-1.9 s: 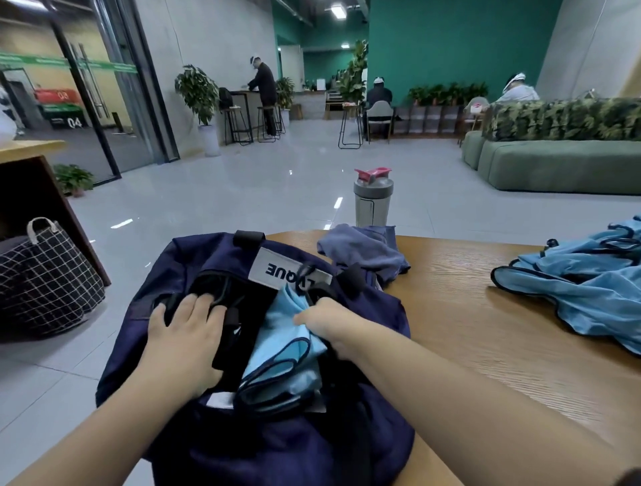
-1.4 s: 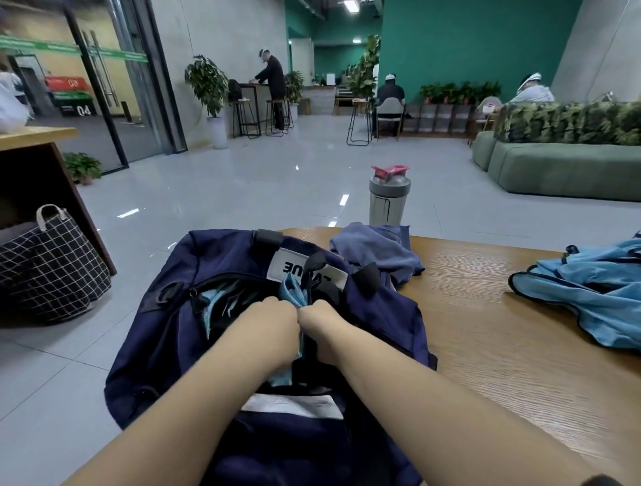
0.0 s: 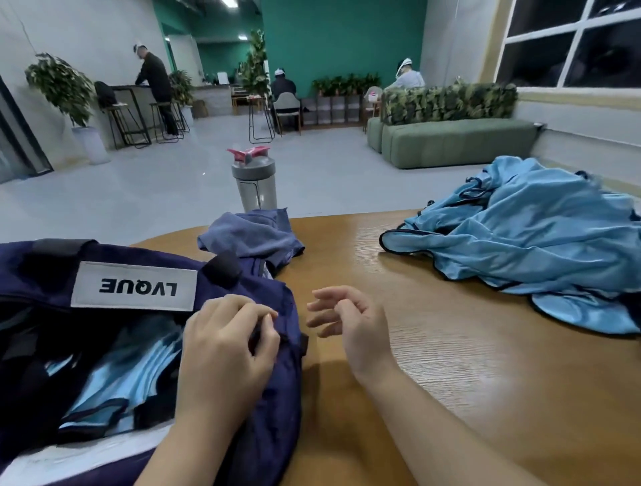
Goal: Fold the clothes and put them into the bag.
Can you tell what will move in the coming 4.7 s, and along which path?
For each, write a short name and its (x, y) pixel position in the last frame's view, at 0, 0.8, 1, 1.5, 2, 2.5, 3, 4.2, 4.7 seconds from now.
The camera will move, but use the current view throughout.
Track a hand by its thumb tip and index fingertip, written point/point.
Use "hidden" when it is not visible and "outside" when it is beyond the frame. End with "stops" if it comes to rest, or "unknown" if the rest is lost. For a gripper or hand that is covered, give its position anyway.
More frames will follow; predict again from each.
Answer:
light blue sports vest with black trim: (546, 246) (563, 246) (561, 245) (531, 302) (499, 319) (442, 337) (382, 281) (361, 200) (356, 219)
left hand: (265, 315)/(269, 319) (353, 316)/(336, 310) (351, 315)/(332, 311) (343, 321)/(334, 301) (352, 307)/(348, 278) (383, 294)/(394, 290) (342, 267)/(340, 261) (297, 214)/(308, 218) (297, 202)/(294, 207)
right hand: (334, 305)/(313, 299) (489, 272)/(489, 261) (491, 273)/(489, 267) (448, 295)/(443, 282) (395, 327)/(406, 350) (436, 273)/(439, 270) (350, 258)/(354, 242) (326, 251)/(337, 251) (371, 249)/(363, 232)

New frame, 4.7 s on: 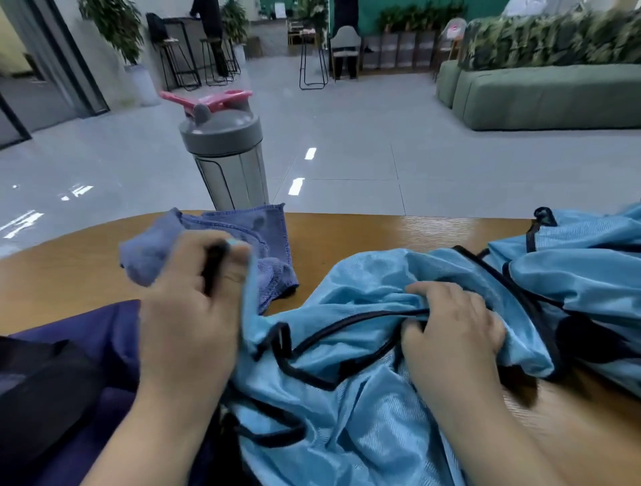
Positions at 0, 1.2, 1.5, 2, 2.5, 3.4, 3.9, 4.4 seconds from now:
light blue sports vest with black trim: (371, 361) (365, 345) (372, 336) (344, 349) (341, 349) (350, 337) stops
left hand: (242, 237)/(245, 239) (301, 307)/(307, 231) (356, 285)/(371, 274) (293, 270)/(296, 289) (254, 251)/(269, 277) (368, 274)/(340, 267) (311, 270)/(339, 258) (347, 244)/(340, 303)
right hand: (413, 310)/(402, 272) (417, 259)/(385, 266) (429, 252)/(386, 241) (401, 259)/(365, 288) (379, 281)/(377, 275) (360, 287)/(373, 203) (374, 262)/(374, 213) (370, 273)/(372, 201)

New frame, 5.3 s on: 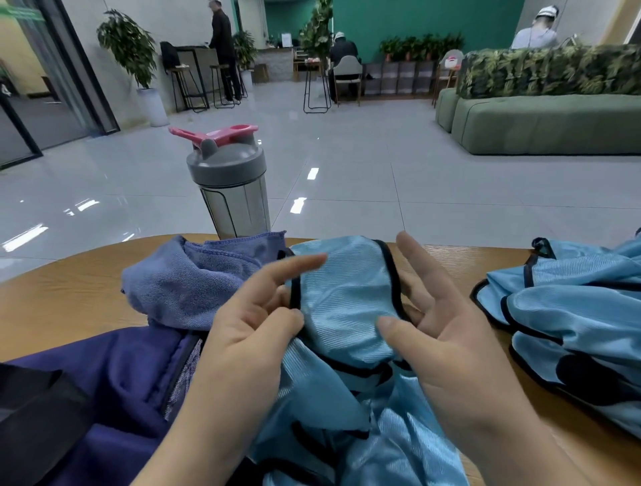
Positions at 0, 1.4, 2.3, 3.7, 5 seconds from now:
light blue sports vest with black trim: (351, 376) (344, 391) (366, 403) (347, 397) hidden
left hand: (307, 318)/(338, 255) (329, 265)/(284, 239) (333, 327)/(390, 289) (335, 318)/(305, 308) unknown
right hand: (373, 325)/(381, 236) (381, 309)/(423, 339) (364, 303)/(400, 332) (364, 290)/(338, 313) unknown

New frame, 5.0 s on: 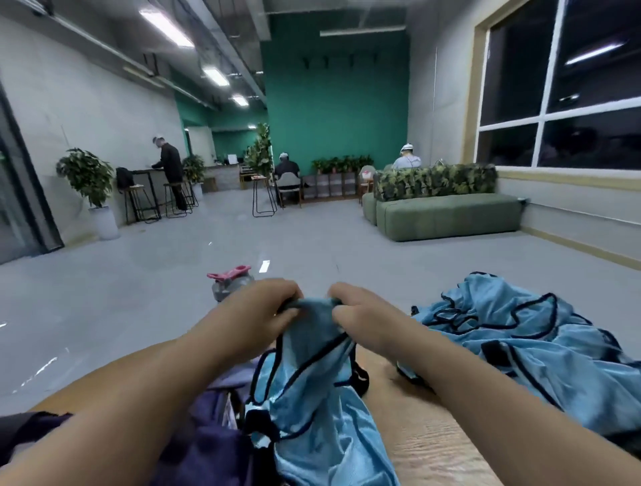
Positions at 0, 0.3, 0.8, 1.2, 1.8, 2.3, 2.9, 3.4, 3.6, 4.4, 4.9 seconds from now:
light blue sports vest with black trim: (316, 406) (319, 390) (369, 408) (369, 374) (285, 258) (348, 221) (398, 340) (360, 409) (354, 411) (343, 460) (326, 469)
left hand: (299, 308)/(298, 316) (287, 192)/(279, 233) (325, 126)/(345, 167) (324, 355)/(261, 338) (236, 71)/(209, 108) unknown
right hand: (338, 308)/(334, 315) (316, 187)/(325, 218) (351, 85)/(351, 131) (467, 90)/(449, 127) outside outside outside (394, 260)/(397, 265) (379, 290)/(382, 294) (352, 399)/(357, 372) outside

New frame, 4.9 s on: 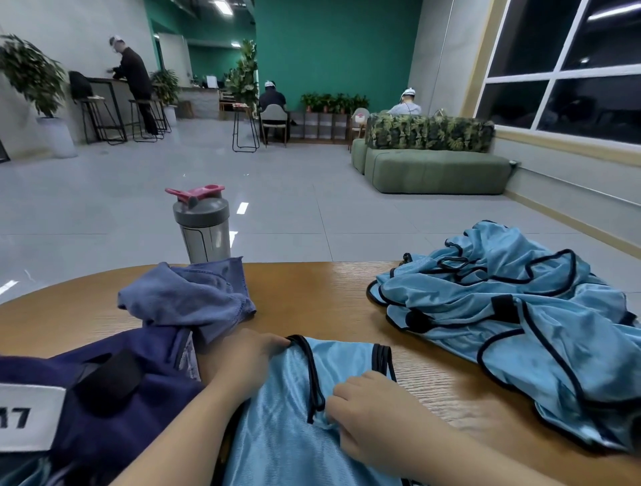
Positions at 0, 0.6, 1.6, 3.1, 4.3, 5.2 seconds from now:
light blue sports vest with black trim: (301, 421) (319, 420) outside outside outside outside
left hand: (261, 342)/(291, 339) (281, 346)/(265, 335) outside (267, 366)/(258, 370) (348, 460)/(361, 443) (323, 481)/(313, 476)
right hand: (348, 454)/(350, 447) (357, 374)/(386, 369) outside/(400, 448) (429, 385)/(436, 364) outside/(447, 465) outside

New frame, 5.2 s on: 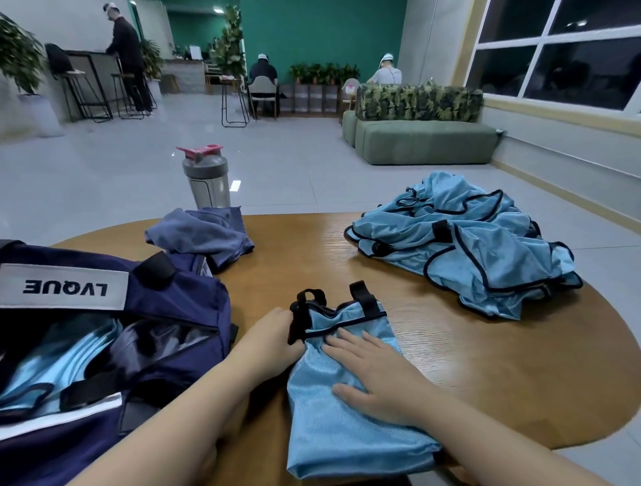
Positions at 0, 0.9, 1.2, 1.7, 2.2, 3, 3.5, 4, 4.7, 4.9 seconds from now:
light blue sports vest with black trim: (351, 391) (353, 391) (349, 392) (354, 383) (350, 376) (336, 397) (314, 404) (163, 348) (17, 336) (51, 338)
left hand: (305, 334)/(299, 331) (295, 313)/(289, 301) (299, 291)/(299, 314) (298, 345)/(321, 318) (307, 412)/(326, 410) (284, 383)/(288, 319) (263, 354)/(294, 312) (135, 321)/(150, 314) outside outside/(13, 292)
right hand: (328, 381)/(315, 337) (329, 382)/(316, 339) (331, 383)/(315, 339) (412, 386)/(387, 387) (405, 420)/(381, 404) (374, 352)/(359, 326) (286, 390)/(278, 358) (155, 320)/(143, 313) (39, 317)/(34, 312) (48, 331)/(83, 310)

